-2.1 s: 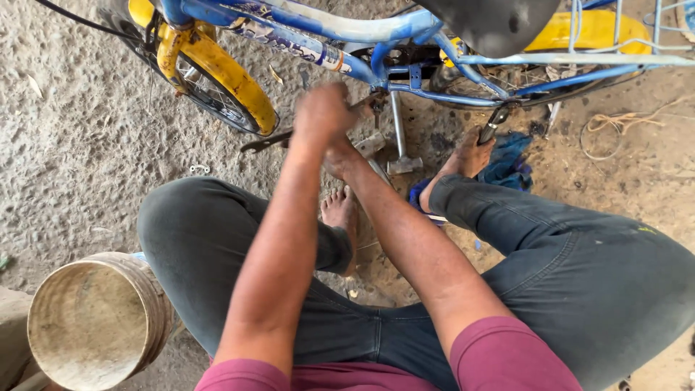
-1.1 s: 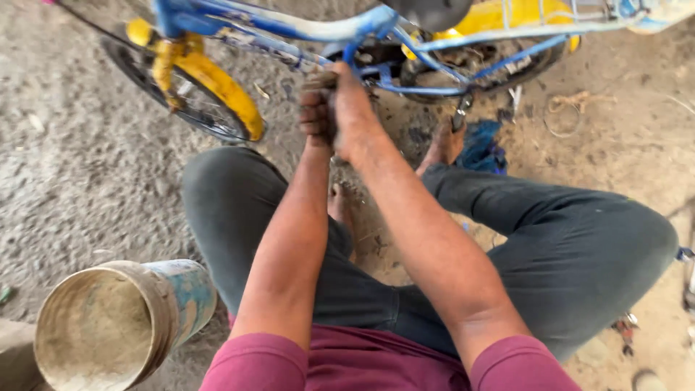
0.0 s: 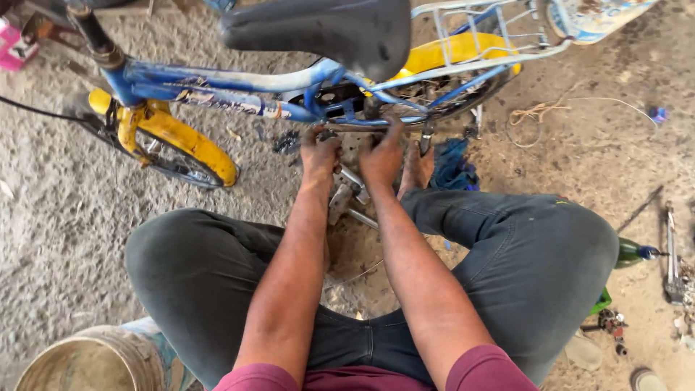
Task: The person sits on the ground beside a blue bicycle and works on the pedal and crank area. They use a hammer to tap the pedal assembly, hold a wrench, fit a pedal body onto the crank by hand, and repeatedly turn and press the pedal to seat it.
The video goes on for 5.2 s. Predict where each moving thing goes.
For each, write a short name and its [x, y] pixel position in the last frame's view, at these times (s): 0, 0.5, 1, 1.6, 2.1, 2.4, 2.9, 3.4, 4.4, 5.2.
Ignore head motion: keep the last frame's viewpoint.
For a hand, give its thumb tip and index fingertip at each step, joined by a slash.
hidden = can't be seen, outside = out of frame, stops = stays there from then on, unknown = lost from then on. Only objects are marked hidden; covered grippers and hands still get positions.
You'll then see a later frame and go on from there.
dark rusty wrench: [363, 128] [293, 160] [277, 138] [364, 129] [297, 165] [273, 148] [379, 95] [356, 156] [278, 154] [358, 139]
left hand: [339, 137]/[325, 122] [334, 144]/[339, 147] [337, 141]/[315, 116] [335, 149]/[298, 127] [337, 142]/[350, 152] [341, 147]/[322, 141] [334, 146]/[328, 120] [346, 154]/[342, 156] [319, 145]/[324, 135] [342, 139]/[329, 130]
right hand: [366, 135]/[390, 113] [276, 170]/[285, 153] [310, 175]/[311, 171] [407, 115]/[394, 120] [328, 145]/[311, 148] [326, 156]/[314, 157] [374, 126]/[355, 116] [365, 133]/[351, 140] [314, 167]/[307, 166] [375, 120]/[357, 130]

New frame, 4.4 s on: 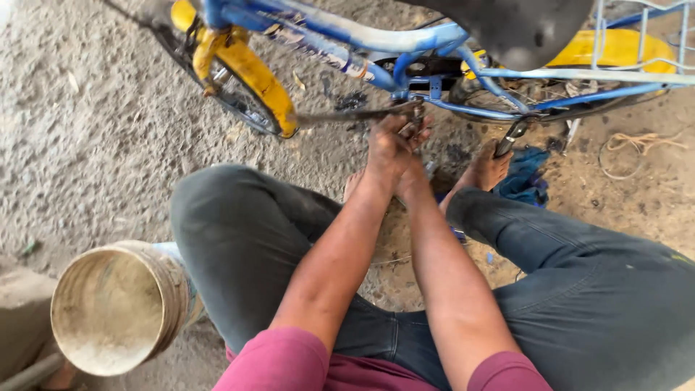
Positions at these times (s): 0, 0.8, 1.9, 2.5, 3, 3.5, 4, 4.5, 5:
dark rusty wrench: [353, 115] [444, 120] hidden [434, 140] [434, 140] [434, 140] [434, 140] [434, 140] hidden
bare metal pedal spindle: [413, 125] [423, 115] [417, 115] [411, 112] [396, 119] [428, 122] hidden hidden hidden
left hand: [401, 117]/[409, 107] [429, 117]/[419, 103] [413, 104]/[429, 114] [412, 93]/[420, 107] [400, 97]/[408, 109] [440, 104]/[438, 115] [400, 138]/[397, 134] [389, 209]/[387, 204] [444, 152]/[439, 148]
right hand: [385, 138]/[377, 135] [473, 103]/[447, 110] [412, 157]/[418, 168] unknown

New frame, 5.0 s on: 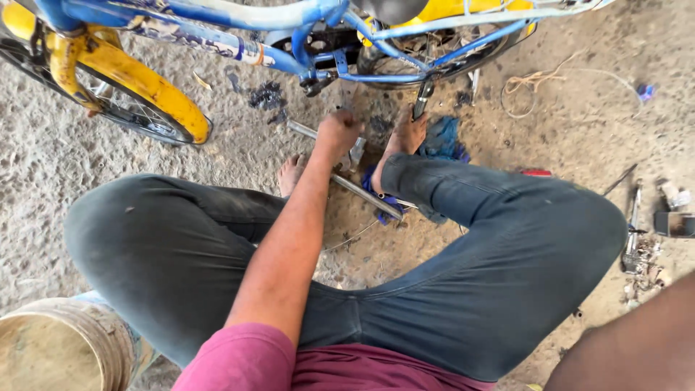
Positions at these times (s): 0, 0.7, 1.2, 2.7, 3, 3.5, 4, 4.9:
left hand: [362, 125]/[357, 123] [335, 93]/[336, 85] [330, 90]/[335, 90] [332, 84]/[336, 84] [337, 85]/[335, 86] [327, 85]/[340, 87] [330, 81]/[334, 85] [333, 85]/[334, 87]
right hand: [593, 147]/[625, 135] [344, 128]/[353, 117] [339, 124]/[349, 116] [337, 119]/[346, 115] [335, 119]/[345, 114] [336, 121]/[343, 116] [337, 120]/[345, 116] [341, 122]/[351, 116]

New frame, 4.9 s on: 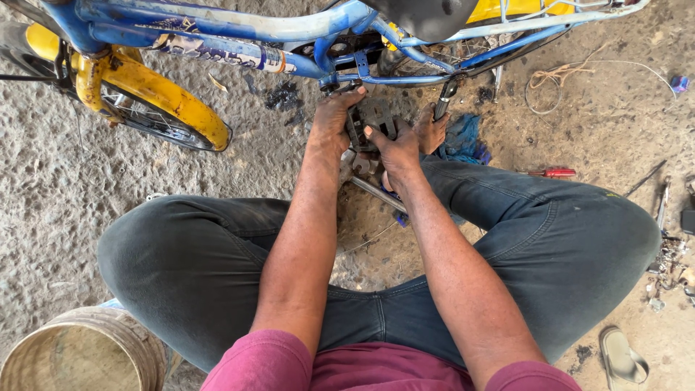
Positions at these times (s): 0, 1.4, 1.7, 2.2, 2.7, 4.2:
left hand: [358, 90]/[358, 92] [359, 89]/[357, 92] [355, 90]/[357, 91] [354, 91]/[356, 93] [358, 92]/[359, 96] [350, 92]/[352, 76]
right hand: [366, 129]/[375, 121] [360, 130]/[374, 126] [361, 126]/[372, 120] [360, 127]/[372, 119] [360, 128]/[372, 123] [387, 124]/[354, 140]

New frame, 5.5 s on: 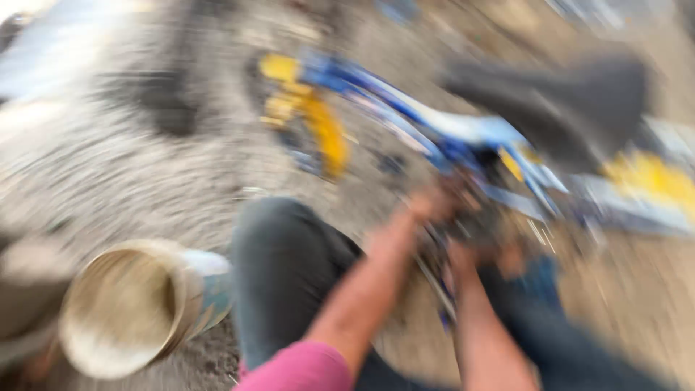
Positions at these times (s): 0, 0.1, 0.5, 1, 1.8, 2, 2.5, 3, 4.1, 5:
dark rusty wrench: hidden hidden hidden hidden [548, 233] [600, 225] [529, 215] [541, 209] [528, 234] [543, 210]
black pedal with orange reflector: [474, 223] [477, 220] [473, 212] [478, 210] [464, 230] [468, 227] [465, 222] [467, 221] [463, 222] [460, 219]
left hand: [457, 207]/[482, 203] [475, 202]/[486, 186] [480, 194]/[485, 174] [487, 192]/[487, 168] [489, 201]/[491, 170] [480, 206]/[488, 178] [471, 207]/[479, 180] [475, 207]/[480, 182] [471, 205]/[477, 182] [467, 204]/[474, 180]
right hand: [455, 225]/[448, 237] [436, 222]/[439, 239] [433, 219]/[447, 233] [474, 220]/[465, 229] [553, 214]/[560, 208] [563, 222]/[562, 219] [559, 213]/[554, 212] [511, 192]/[526, 198] [549, 232]/[532, 222] [525, 194]/[525, 197]

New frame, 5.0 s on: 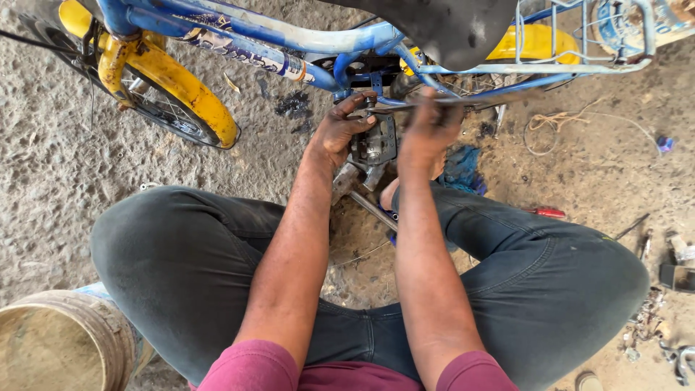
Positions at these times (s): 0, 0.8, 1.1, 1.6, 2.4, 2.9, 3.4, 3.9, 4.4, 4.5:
dark rusty wrench: [445, 103] [445, 125] [408, 141] [397, 136] [295, 115] [461, 131] [391, 136] [296, 136] [459, 111] [462, 123]
left hand: [375, 121]/[375, 93] [376, 122]/[374, 95] [374, 122]/[374, 94] [367, 119]/[371, 93] [319, 108]/[329, 97] [359, 130]/[367, 96] [364, 128]/[364, 96] [343, 106]/[355, 90] [362, 131]/[364, 98] [364, 128]/[365, 97]
right hand: [424, 92]/[426, 95] [468, 118]/[457, 115] [427, 132]/[408, 119] [407, 129]/[380, 115] [308, 115]/[326, 109] [474, 120]/[460, 119] [412, 126]/[389, 121] [302, 119]/[318, 121] [494, 101]/[485, 101] [494, 117]/[477, 117]

